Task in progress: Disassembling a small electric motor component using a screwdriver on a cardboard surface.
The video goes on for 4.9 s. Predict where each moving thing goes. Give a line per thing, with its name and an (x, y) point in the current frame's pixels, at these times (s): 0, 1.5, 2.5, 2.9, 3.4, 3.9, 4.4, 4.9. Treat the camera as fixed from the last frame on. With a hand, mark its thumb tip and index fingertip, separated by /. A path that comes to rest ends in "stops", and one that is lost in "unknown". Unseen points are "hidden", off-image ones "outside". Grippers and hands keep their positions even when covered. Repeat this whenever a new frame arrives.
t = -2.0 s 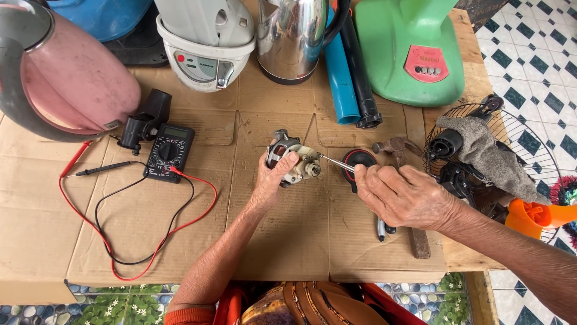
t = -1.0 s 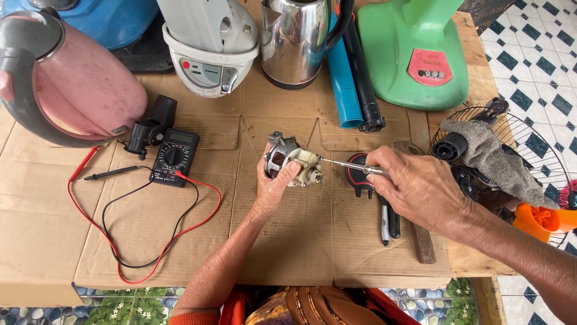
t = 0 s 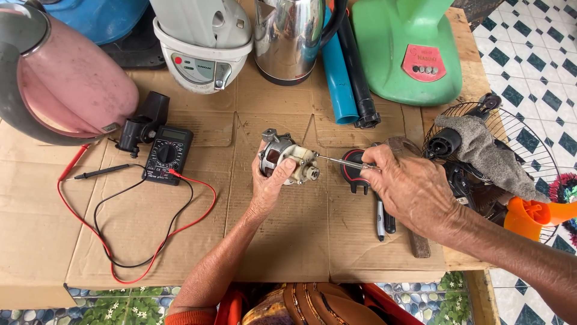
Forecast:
left hand: (296, 162)/(277, 136) (305, 171)/(291, 154) (299, 158)/(301, 151) (302, 157)/(302, 153) (302, 177)/(284, 140) (304, 172)/(282, 133) (293, 163)/(294, 133) (288, 161)/(298, 135)
right hand: (365, 173)/(367, 164) (373, 176)/(370, 167) (371, 178)/(369, 169) (369, 192)/(360, 169) (367, 173)/(369, 169) (372, 170)/(369, 160) (372, 177)/(362, 160) (373, 190)/(367, 167)

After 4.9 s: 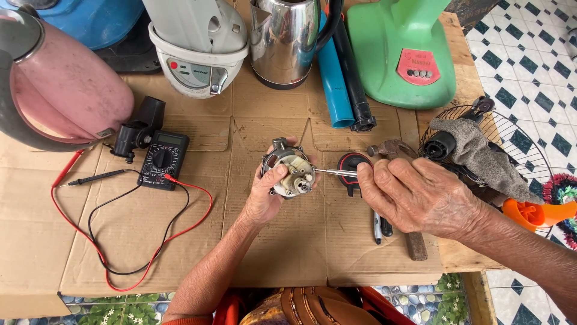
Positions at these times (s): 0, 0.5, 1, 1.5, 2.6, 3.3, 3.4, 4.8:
slim silver screwdriver: (346, 173) (350, 185) (353, 179) (352, 168) (346, 178) (351, 170) (351, 171) (355, 174)
left hand: (285, 164)/(295, 138) (298, 172)/(302, 148) (297, 172)/(289, 145) (299, 172)/(277, 138) (301, 191)/(261, 144) (291, 166)/(293, 146) (291, 167)/(294, 147) (302, 176)/(283, 145)
right hand: (370, 193)/(364, 170) (367, 195)/(363, 187) (369, 202)/(367, 183) (369, 170)/(369, 165) (359, 181)/(358, 183) (379, 158)/(367, 168) (370, 164)/(366, 171) (373, 177)/(374, 175)

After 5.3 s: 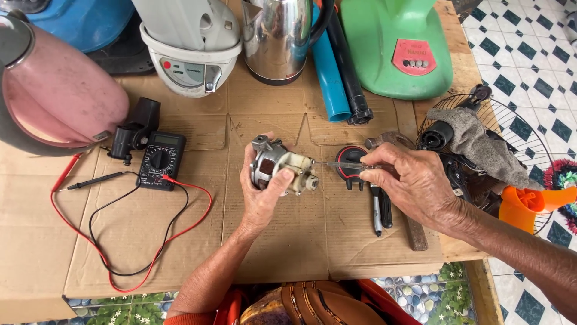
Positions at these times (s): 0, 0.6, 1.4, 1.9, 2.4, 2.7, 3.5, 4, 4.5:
small electric motor with cream gearbox: (281, 166) (292, 177) (288, 173) (283, 169) (285, 165) (286, 163) (277, 157) (270, 145) (267, 144)
slim silver screwdriver: (348, 165) (348, 174) (348, 176) (348, 169) (350, 163) (352, 162) (331, 156) (331, 121) (300, 123)
left hand: (290, 171)/(272, 136) (290, 166)/(305, 153) (291, 169)/(292, 148) (290, 170)/(278, 142) (299, 171)/(276, 138) (303, 172)/(276, 135) (283, 155)/(267, 135) (245, 133)/(275, 127) (239, 133)/(260, 119)
right hand: (367, 171)/(367, 161) (365, 166)/(367, 174) (356, 180)/(366, 180) (368, 164)/(365, 167) (364, 167)/(365, 162) (359, 165)/(361, 166) (342, 160)/(345, 155) (330, 126)/(331, 117) (300, 133)/(294, 133)

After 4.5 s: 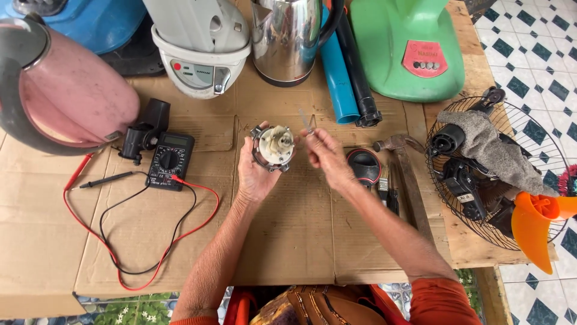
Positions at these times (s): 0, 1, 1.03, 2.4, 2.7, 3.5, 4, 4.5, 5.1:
small electric motor with cream gearbox: (274, 147) (278, 152) (278, 153) (292, 142) (294, 143) (272, 139) (237, 131) (233, 128) (233, 128)
slim silver screwdriver: (307, 126) (297, 146) (296, 147) (316, 141) (317, 139) (311, 141) (299, 141) (305, 140) (293, 149)
left hand: (247, 136)/(267, 122) (252, 143)/(270, 127) (251, 143)/(269, 128) (267, 145)/(278, 130) (273, 147)/(279, 131) (252, 141)/(258, 134) (216, 128)/(220, 127) (213, 127)/(206, 108) (295, 145)/(304, 150)
right hand: (307, 136)/(301, 136) (301, 154)/(298, 147) (301, 154)/(298, 148) (308, 145)/(306, 159) (309, 147)/(305, 160) (304, 149)/(298, 148) (301, 150)/(293, 148) (305, 156)/(308, 135) (317, 158)/(311, 152)

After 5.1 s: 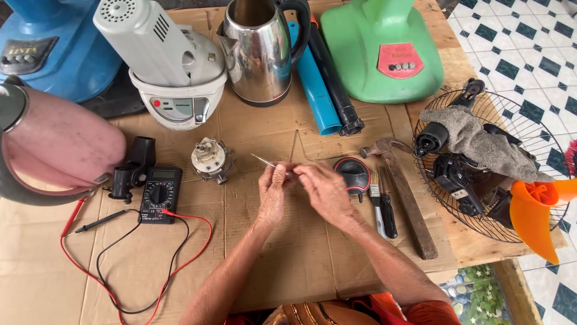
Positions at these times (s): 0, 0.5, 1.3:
slim silver screwdriver: (278, 168) (300, 192) (296, 184)
left hand: (280, 164)/(290, 167) (299, 198)/(294, 200) (291, 192)/(285, 191)
right hand: (302, 175)/(295, 169) (374, 113)/(372, 116) (354, 184)/(331, 175)

